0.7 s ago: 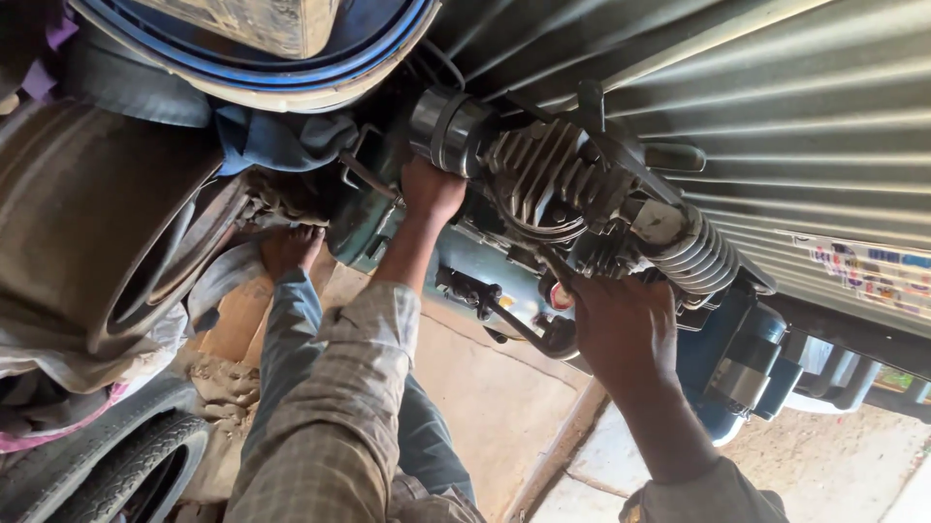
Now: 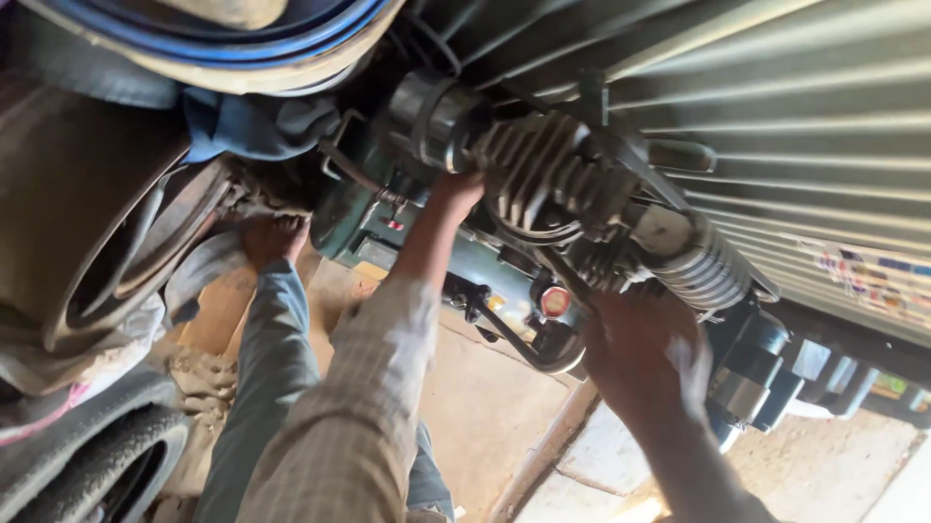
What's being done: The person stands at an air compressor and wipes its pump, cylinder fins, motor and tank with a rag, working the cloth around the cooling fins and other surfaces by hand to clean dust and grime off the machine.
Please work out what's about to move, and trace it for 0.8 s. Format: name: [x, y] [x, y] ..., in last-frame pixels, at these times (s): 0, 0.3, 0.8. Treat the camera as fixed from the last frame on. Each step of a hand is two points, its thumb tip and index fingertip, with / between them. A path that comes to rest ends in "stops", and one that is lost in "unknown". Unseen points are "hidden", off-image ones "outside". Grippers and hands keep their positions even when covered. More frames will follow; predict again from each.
dark twisted rag: [561, 272] [579, 279] [571, 267]
left hand: [490, 174]/[483, 176] [494, 174]/[500, 163] [480, 156]/[483, 143]
right hand: [594, 311]/[600, 311] [633, 327]/[628, 315] [614, 314]/[620, 303]

